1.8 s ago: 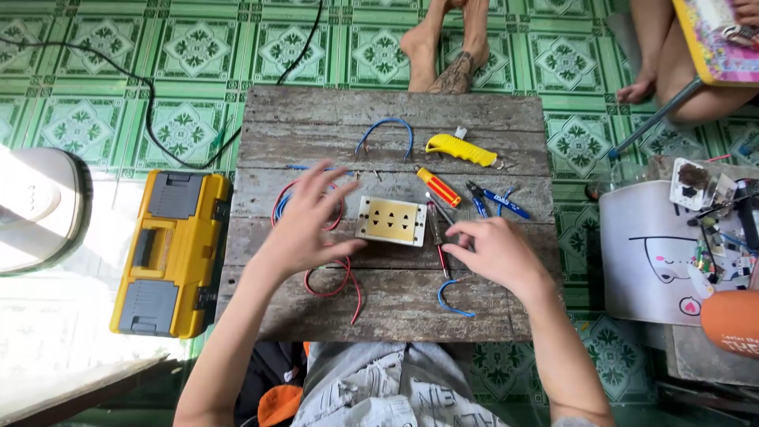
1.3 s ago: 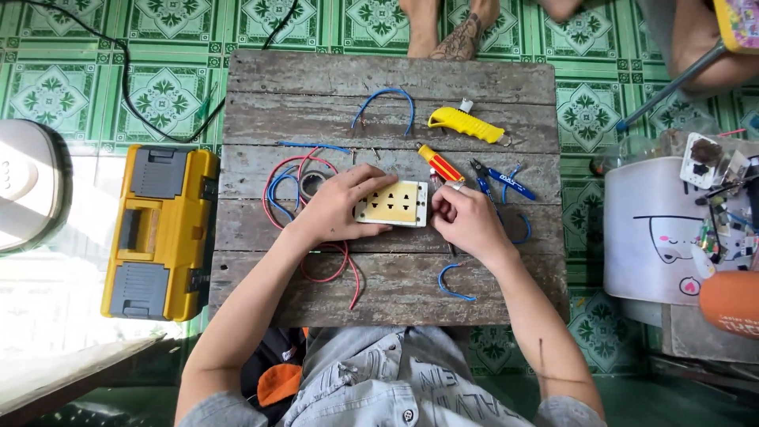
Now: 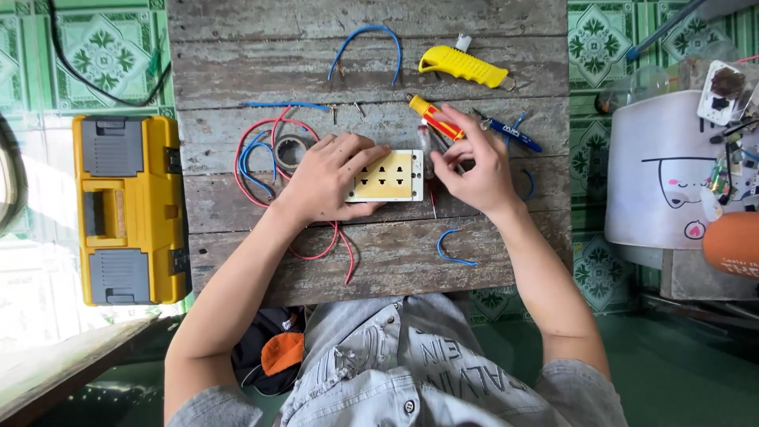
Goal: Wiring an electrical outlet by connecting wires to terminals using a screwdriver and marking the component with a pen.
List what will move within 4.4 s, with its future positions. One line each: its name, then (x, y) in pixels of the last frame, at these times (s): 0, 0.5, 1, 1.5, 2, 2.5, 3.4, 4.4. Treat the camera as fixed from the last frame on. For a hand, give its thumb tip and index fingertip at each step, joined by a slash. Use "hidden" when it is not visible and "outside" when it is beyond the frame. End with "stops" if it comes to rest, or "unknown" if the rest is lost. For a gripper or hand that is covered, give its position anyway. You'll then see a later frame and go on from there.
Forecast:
long metal screwdriver shaft: (445, 147) (442, 159) (457, 163) (477, 157) (470, 139) (450, 153) (471, 162) (512, 146)
small metal screw: (334, 115) (334, 115) hidden hidden hidden (382, 170) (398, 175) (426, 178)
left hand: (386, 203)/(388, 151) (344, 149)/(341, 125) (334, 131)/(328, 115) (331, 132)/(334, 127) (375, 166)/(379, 161) (382, 169)/(383, 170) (403, 204)/(397, 165) (398, 214)/(396, 157)
right hand: (439, 153)/(446, 106) (444, 163)/(455, 158) (457, 162)/(464, 158) (475, 139)/(476, 122) (487, 124)/(494, 118) (470, 141)/(479, 134) (453, 158)/(451, 150) (512, 146)/(508, 137)

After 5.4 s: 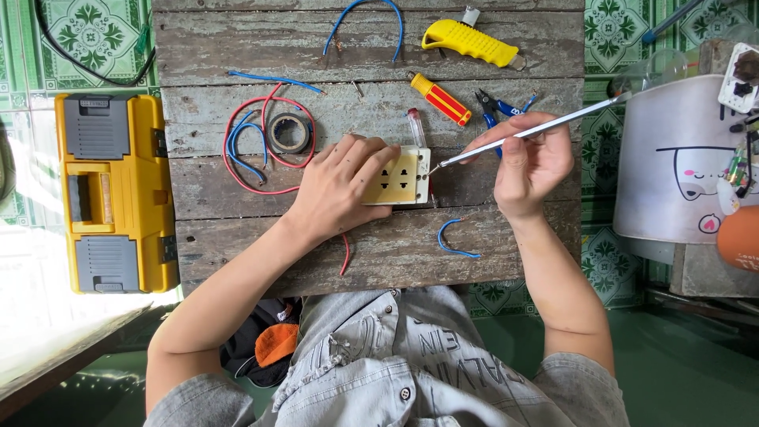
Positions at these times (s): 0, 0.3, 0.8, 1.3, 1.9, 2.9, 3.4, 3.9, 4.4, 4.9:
long metal screwdriver shaft: (531, 130) (518, 158) (495, 176) (486, 177) (466, 156) (451, 134) (442, 152) (447, 164) (453, 137) (455, 136)
left hand: (386, 209)/(395, 151) (395, 204)/(392, 147) (396, 197)/(387, 144) (397, 198)/(387, 144) (405, 198)/(393, 143) (405, 196)/(395, 146) stops
right hand: (515, 136)/(514, 125) (492, 161)/(491, 152) (467, 176)/(470, 166) (459, 177)/(459, 166) (445, 161)/(435, 151) (442, 154)/(426, 152) (426, 163)/(423, 161) (421, 168)/(423, 162) (419, 162)/(421, 153) (420, 157)/(418, 151)

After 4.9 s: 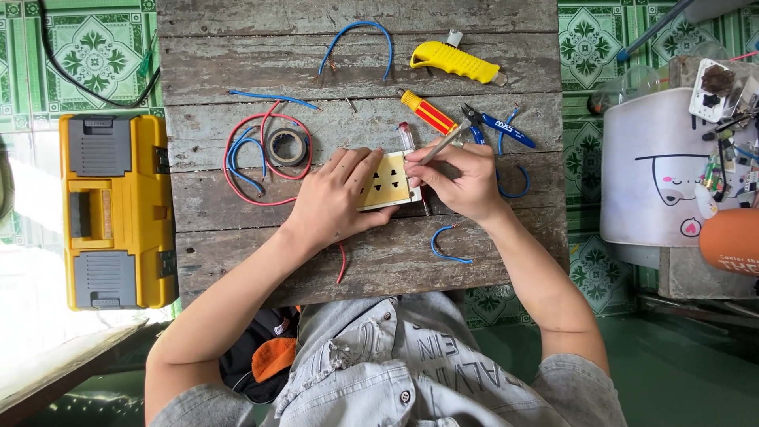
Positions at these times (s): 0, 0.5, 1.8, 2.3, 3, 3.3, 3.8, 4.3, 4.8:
long metal screwdriver shaft: (441, 146) (430, 141) (431, 150) (433, 139) (429, 149) (426, 154) (437, 161) (435, 158) (439, 153)

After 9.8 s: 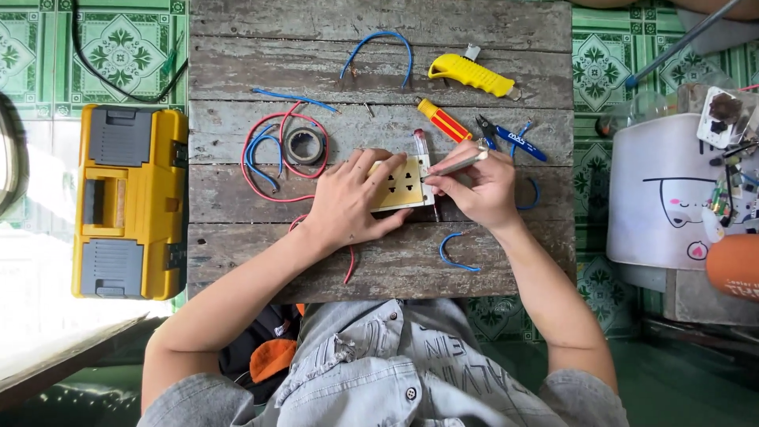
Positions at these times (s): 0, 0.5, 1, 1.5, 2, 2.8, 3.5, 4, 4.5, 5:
long metal screwdriver shaft: (459, 165) (452, 149) (463, 145) (468, 163) (463, 165) (450, 163) (446, 158) (458, 165) (455, 164) (457, 158)
left hand: (407, 210)/(405, 157) (409, 212)/(406, 159) (426, 202)/(420, 174) (430, 206)/(423, 180) (431, 207)/(425, 182) (428, 206)/(425, 176) (432, 205)/(423, 178) stops

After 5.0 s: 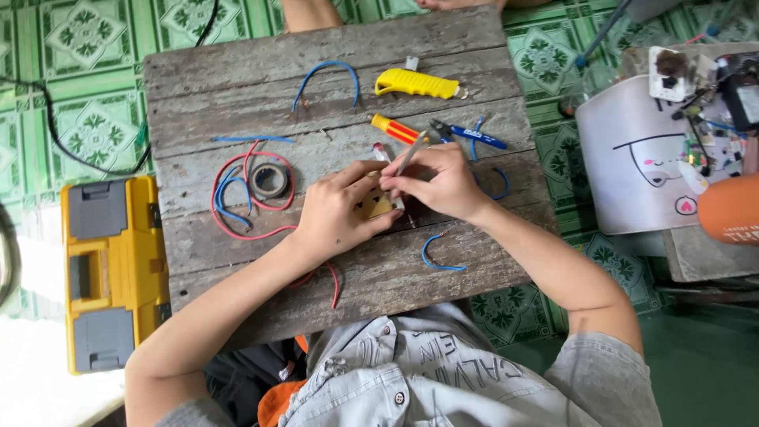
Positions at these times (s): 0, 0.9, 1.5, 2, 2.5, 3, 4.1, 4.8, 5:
white and yellow electrical outlet: (366, 202) (355, 200) (355, 200) (366, 200) (364, 229) (358, 226) (354, 207) stops
long metal screwdriver shaft: (408, 159) (451, 111) (449, 113) (439, 115) (441, 128) (440, 125) (424, 139) (454, 118) (464, 129)
small metal screw: (326, 134) (326, 134) (326, 134) (326, 134) (326, 134) (326, 134) (324, 136) (344, 122) (365, 143)
left hand: (399, 208)/(386, 185) (408, 258)/(411, 238) (480, 395)/(513, 367) (375, 252)/(371, 161) (381, 233)/(384, 233) (401, 272)/(379, 198) (302, 139)/(315, 127) (339, 128)/(349, 109) (367, 149)/(365, 139)
right hand: (383, 182)/(383, 174) (428, 131)/(419, 132) (425, 134)/(422, 140) (423, 124)/(415, 122) (437, 129)/(432, 137) (431, 135)/(431, 137) (419, 148)/(418, 147) (448, 120)/(436, 112) (482, 125)/(469, 120)

